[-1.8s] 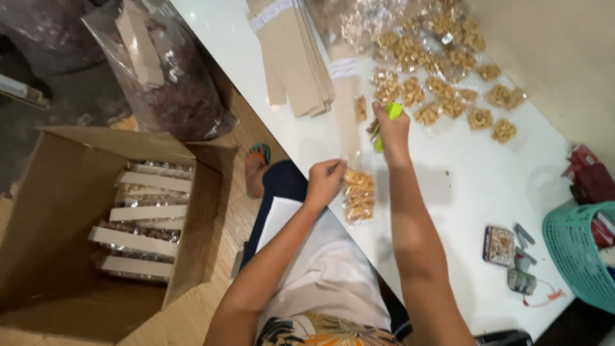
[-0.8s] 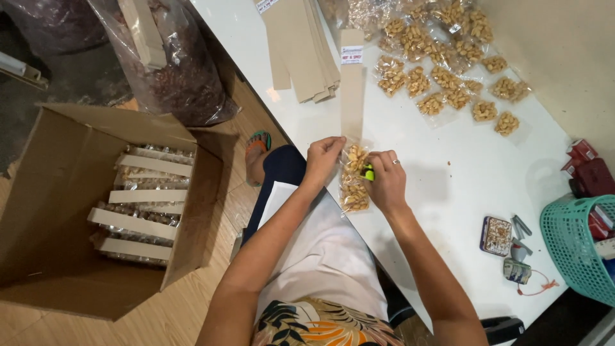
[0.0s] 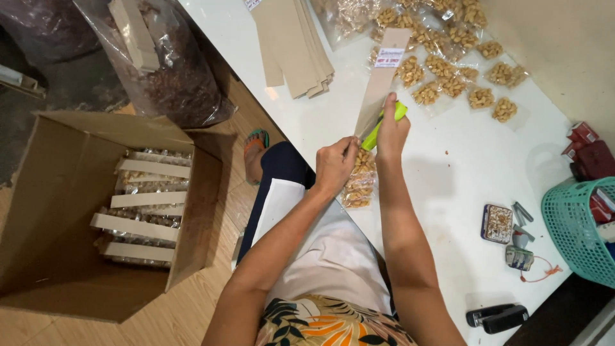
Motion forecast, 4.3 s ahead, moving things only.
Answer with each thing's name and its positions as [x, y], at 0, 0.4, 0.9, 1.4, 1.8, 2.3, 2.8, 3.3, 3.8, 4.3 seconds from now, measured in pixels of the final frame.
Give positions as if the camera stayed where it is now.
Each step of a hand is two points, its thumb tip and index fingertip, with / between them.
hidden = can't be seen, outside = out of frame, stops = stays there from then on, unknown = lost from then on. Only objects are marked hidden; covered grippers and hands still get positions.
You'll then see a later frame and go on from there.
lime green stapler: [382, 126] [385, 142] [373, 148] [412, 131] [392, 124] [450, 107] [404, 129] [410, 120] [393, 114] [375, 20]
labelled cardboard strip: [372, 111] [355, 116] [360, 117] [372, 116] [384, 114] [353, 126] [358, 126] [368, 124] [376, 123] [355, 143]
small peanut packet: [426, 93] [426, 93] [426, 93] [426, 93] [426, 93] [425, 93] [364, 156] [367, 152] [369, 157] [359, 154]
left hand: [355, 143]/[359, 142] [343, 138]/[349, 136] [344, 139]/[349, 145] [358, 144]/[358, 141] [366, 146]/[367, 143] [346, 139]/[345, 137] [340, 119]/[350, 133] [361, 134]/[360, 132] [366, 137]/[367, 136] [346, 139]/[339, 151]
right hand: [389, 93]/[378, 107] [361, 144]/[374, 134] [357, 137]/[358, 142] [428, 103]/[408, 116] [409, 87]/[392, 95] [427, 95]/[457, 111] [381, 133]/[384, 125] [414, 95]/[402, 102] [404, 75]/[387, 93] [370, 24]/outside

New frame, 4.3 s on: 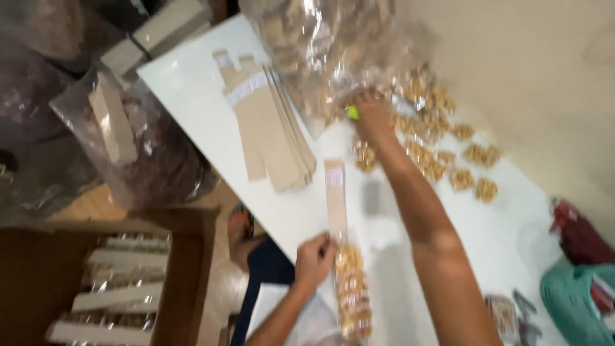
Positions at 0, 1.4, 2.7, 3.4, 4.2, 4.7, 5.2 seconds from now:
lime green stapler: [353, 113] [455, 247] [408, 261] [418, 250] [433, 217] [443, 249] [404, 247]
labelled cardboard strip: [343, 245] [340, 243] [362, 245] [373, 259] [364, 260] [357, 257] [365, 263]
small peanut packet: hidden hidden [366, 275] [374, 277] [365, 274] [357, 265] hidden
small peanut packet: hidden hidden hidden hidden hidden [417, 220] [365, 252]
left hand: [334, 242]/[327, 254] [333, 239]/[330, 233] [347, 247]/[351, 240] [368, 254]/[370, 252] [357, 250]/[358, 250] [346, 238]/[347, 234] [365, 244]/[364, 241]
right hand: [348, 118]/[353, 94] [437, 242]/[439, 232] [383, 265]/[386, 253] [401, 237]/[404, 236] [409, 213]/[422, 212] [428, 246]/[434, 237] [381, 242]/[386, 237]

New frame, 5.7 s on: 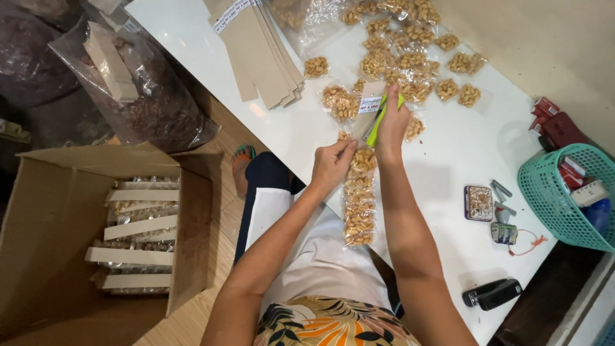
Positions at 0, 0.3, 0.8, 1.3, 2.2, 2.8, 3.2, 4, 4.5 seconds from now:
lime green stapler: [381, 119] [378, 121] [381, 195] [375, 192] [357, 198] [280, 186] [279, 185] [272, 210] [264, 220]
labelled cardboard strip: [361, 163] [359, 167] [349, 168] stops
small peanut packet: [363, 161] [357, 160] hidden hidden [321, 154] stops
small red and white staple box: hidden hidden hidden hidden hidden hidden [550, 101] [467, 182] [454, 201]
left hand: [357, 143]/[361, 144] [350, 148]/[347, 138] [366, 196]/[365, 179] [358, 189]/[355, 149] [353, 203]/[345, 180] [269, 184]/[265, 180] [268, 184]/[264, 178] [258, 216]/[257, 199] [250, 222]/[250, 205]
right hand: [395, 84]/[384, 90] [384, 97]/[381, 105] [372, 173]/[367, 190] [377, 185]/[367, 200] [443, 147]/[433, 144] [529, 106]/[545, 103] [514, 104]/[535, 97] [463, 183]/[471, 189] [447, 209]/[451, 195]

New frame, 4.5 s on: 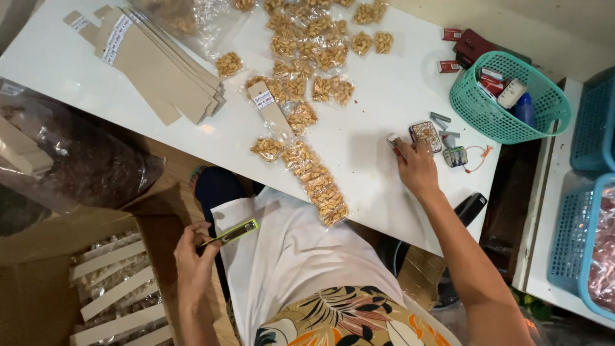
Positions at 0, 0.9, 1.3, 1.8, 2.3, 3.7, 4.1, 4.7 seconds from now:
lime green stapler: [231, 235] [236, 237] [238, 237] [238, 237] [242, 235] [282, 181] [279, 181] [325, 139]
small red and white staple box: [397, 145] [420, 135] [415, 147] [432, 134] [446, 106] [431, 88] stops
small rectangular patterned tin: [426, 136] [428, 117] stops
left hand: [216, 243]/[211, 226] [223, 244]/[219, 228] [223, 244]/[219, 228] [225, 244]/[221, 228] [229, 242]/[224, 225] [292, 180]/[272, 166] [291, 180]/[272, 163] [348, 203]/[333, 175]
right hand: [399, 155]/[398, 141] [420, 140]/[426, 133] [411, 159]/[418, 134] [424, 146]/[433, 124] [438, 121]/[451, 92] [322, 184]/[321, 177] [309, 186]/[305, 160] [304, 125]/[317, 135]

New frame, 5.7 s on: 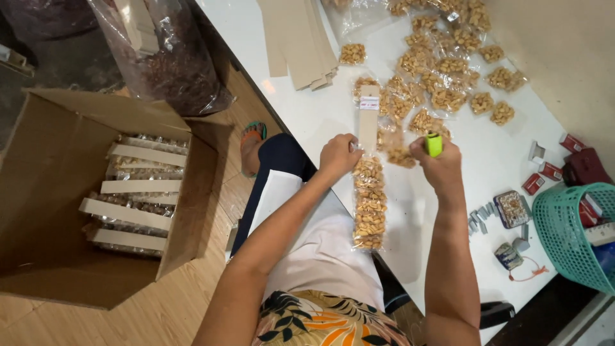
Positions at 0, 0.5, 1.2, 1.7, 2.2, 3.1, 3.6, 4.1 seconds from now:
lime green stapler: [433, 145] [412, 151] [427, 130] [415, 128] [446, 136] [411, 135] [432, 127] [413, 120]
labelled cardboard strip: [368, 168] [375, 162] [392, 167] [386, 167] [359, 167] [372, 168] [375, 169] [381, 174]
small peanut packet: [401, 156] [376, 162] [393, 170] [385, 168] [358, 161] hidden hidden hidden
small peanut packet: hidden hidden hidden hidden [425, 121] [375, 153] [377, 157] [383, 162]
left hand: [360, 151]/[357, 143] [370, 149]/[367, 140] [391, 151]/[393, 150] [382, 148]/[384, 146] [348, 138]/[347, 134] [372, 134]/[371, 133] [376, 135]/[374, 135] [385, 144]/[386, 142]
right hand: [410, 148]/[415, 146] [390, 150]/[395, 149] [456, 100]/[427, 114] [428, 96]/[416, 110] [431, 138]/[440, 142] [386, 133]/[394, 127] [440, 103]/[424, 115] [426, 88]/[415, 94]

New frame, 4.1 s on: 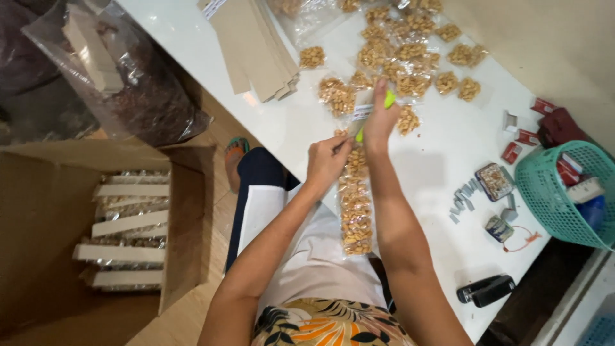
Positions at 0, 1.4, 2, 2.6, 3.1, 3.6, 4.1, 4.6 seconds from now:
lime green stapler: [375, 115] [375, 127] [381, 110] [389, 144] [363, 206] [333, 186] [324, 174] [390, 177]
labelled cardboard strip: [355, 173] [347, 176] [354, 178] [314, 153] [308, 153] [304, 147] [304, 161] [48, 226]
small peanut packet: hidden [345, 145] [359, 152] [292, 123] [289, 123] [292, 123] [291, 128] [77, 212]
left hand: [353, 143]/[354, 141] [337, 127]/[339, 128] [354, 134]/[359, 134] [274, 115]/[278, 114] [273, 115]/[275, 116] [273, 116]/[276, 118] [270, 121]/[270, 120] [51, 228]/[49, 212]
right hand: [379, 83]/[372, 90] [353, 125]/[357, 121] [390, 72]/[379, 94] [366, 149]/[370, 147] [355, 208]/[352, 189] [337, 191]/[332, 176] [324, 185]/[313, 158] [378, 180]/[371, 171]

